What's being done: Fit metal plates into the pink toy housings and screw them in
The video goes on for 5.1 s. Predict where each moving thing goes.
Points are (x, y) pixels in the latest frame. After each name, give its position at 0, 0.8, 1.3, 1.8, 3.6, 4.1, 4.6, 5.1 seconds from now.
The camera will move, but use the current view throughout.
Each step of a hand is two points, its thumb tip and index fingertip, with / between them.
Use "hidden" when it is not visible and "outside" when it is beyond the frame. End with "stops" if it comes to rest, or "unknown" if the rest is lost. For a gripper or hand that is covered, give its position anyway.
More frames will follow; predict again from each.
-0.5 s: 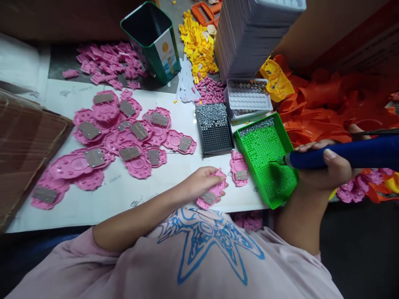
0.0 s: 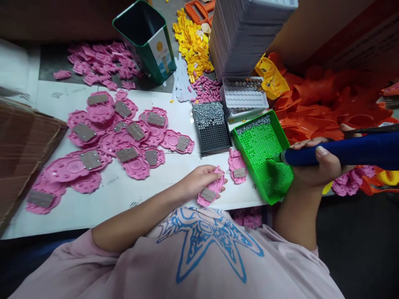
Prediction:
blue electric screwdriver: (346, 153) (332, 153) (338, 152) (339, 158) (274, 178) (255, 179) (257, 183) (319, 157)
left hand: (227, 176)/(223, 177) (221, 170)/(224, 175) (223, 170)/(223, 175) (223, 170)/(224, 175) (222, 169)/(224, 180) (219, 170)/(220, 181) (218, 170)/(219, 180) (222, 171)/(222, 176)
right hand: (318, 153)/(335, 130) (322, 153)/(336, 134) (322, 153)/(320, 144) (340, 157)/(342, 143) (281, 183)/(285, 150) (260, 192)/(250, 175) (249, 199)/(242, 180) (334, 155)/(329, 149)

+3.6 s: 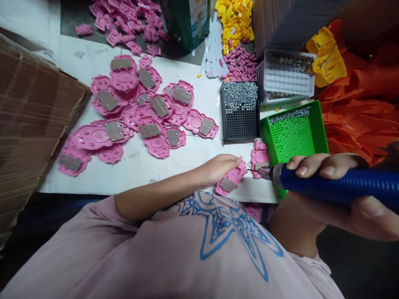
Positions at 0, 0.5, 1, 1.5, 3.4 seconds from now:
blue electric screwdriver: (340, 184) (327, 180) (328, 184) (383, 164) (333, 184)
right hand: (351, 194)/(369, 152) (314, 197)/(300, 174) (295, 203)/(284, 178) outside (300, 198)/(287, 176)

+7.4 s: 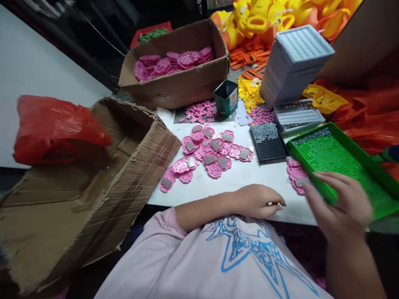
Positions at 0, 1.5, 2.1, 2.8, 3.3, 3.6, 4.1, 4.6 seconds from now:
pink toy housing with metal plate: (241, 153) (255, 180) (249, 175) (233, 155) (236, 153) (239, 158) (239, 159) (240, 168)
left hand: (278, 211)/(288, 215) (252, 163)/(271, 176) (244, 158)/(262, 164) (220, 146)/(236, 139) (224, 153)/(230, 138) (227, 158)/(231, 141) (224, 161)/(230, 143) (226, 157)/(253, 166)
right hand: (288, 178)/(293, 167) (245, 122)/(244, 122) (244, 123)/(250, 124) (258, 158)/(261, 157) (253, 157)/(252, 159) (251, 158)/(250, 161) (252, 157)/(252, 164) (245, 149)/(252, 156)

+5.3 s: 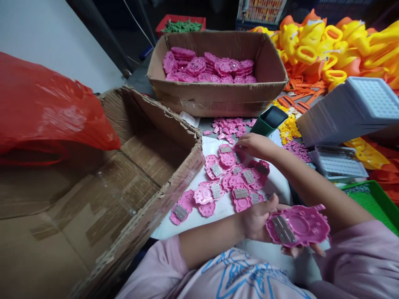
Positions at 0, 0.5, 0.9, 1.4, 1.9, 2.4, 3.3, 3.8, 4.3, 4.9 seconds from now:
pink toy housing with metal plate: (297, 226) (287, 209) (279, 193) (283, 201) (285, 206) (277, 208) (266, 213) (270, 211) (277, 184) (314, 238)
small pink plastic clip: hidden (277, 151) (301, 188) (299, 187) hidden hidden hidden hidden hidden hidden
left hand: (268, 195)/(316, 231) (274, 194)/(305, 213) (280, 187)/(282, 174) (291, 197)/(290, 184) (292, 199)/(289, 189) (286, 191)/(279, 197) (275, 191)/(274, 200) (278, 189)/(276, 195) (280, 190)/(279, 170) (253, 181)/(244, 165)
right hand: (241, 148)/(236, 149) (278, 153)/(274, 150) (303, 191)/(303, 184) (295, 197)/(302, 189) (291, 199)/(295, 193) (284, 205)/(294, 197) (303, 210)/(300, 200) (303, 209)/(297, 198) (280, 199)/(289, 180) (318, 250)/(324, 235)

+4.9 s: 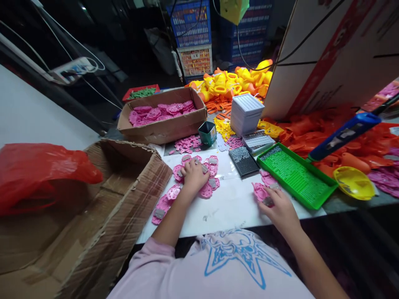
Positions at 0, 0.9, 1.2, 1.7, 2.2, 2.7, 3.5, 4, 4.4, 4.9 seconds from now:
pink toy housing with metal plate: (262, 194) (257, 183) stops
pink toy housing with metal plate: hidden (206, 162) (227, 188) (224, 182) (189, 157) (200, 160) (204, 166) (208, 167) (205, 162) (203, 167)
left hand: (210, 172)/(202, 164) (213, 161)/(207, 158) (229, 184)/(233, 181) (220, 176)/(232, 176) (190, 156)/(189, 152) (195, 159)/(189, 155) (201, 162)/(195, 160) (206, 163)/(203, 158) (200, 169)/(205, 161) (205, 173)/(210, 163)
right hand: (261, 199)/(262, 188) (253, 179)/(255, 175) (228, 145)/(231, 143) (224, 140)/(226, 140) (214, 163)/(214, 161) (216, 164)/(216, 161) (213, 161)/(213, 162) (218, 158)/(219, 160) (204, 147)/(206, 150) (197, 154)/(200, 151)

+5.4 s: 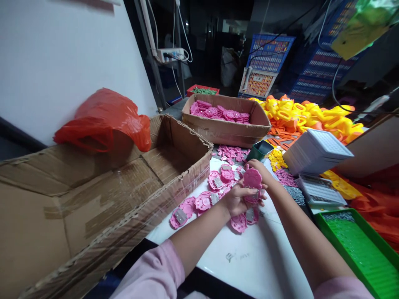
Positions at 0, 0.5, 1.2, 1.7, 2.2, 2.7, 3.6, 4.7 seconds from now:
pink toy housing with metal plate: (252, 186) (269, 207) (264, 194) (267, 204) (266, 205) (262, 208) (261, 211) (262, 213)
small pink plastic clip: hidden hidden (282, 191) (274, 193) hidden hidden hidden hidden
left hand: (258, 193)/(264, 187) (265, 202)/(281, 210) (256, 184)/(262, 181) (261, 192)/(265, 188) (267, 191)/(265, 192) (267, 191)/(261, 196) (270, 193)/(267, 198) (268, 195)/(267, 201)
right hand: (242, 169)/(243, 166) (238, 166)/(237, 165) (280, 193)/(285, 188) (273, 197)/(274, 191) (270, 199)/(270, 192) (267, 203)/(270, 196) (266, 205)/(269, 198) (280, 206)/(275, 197)

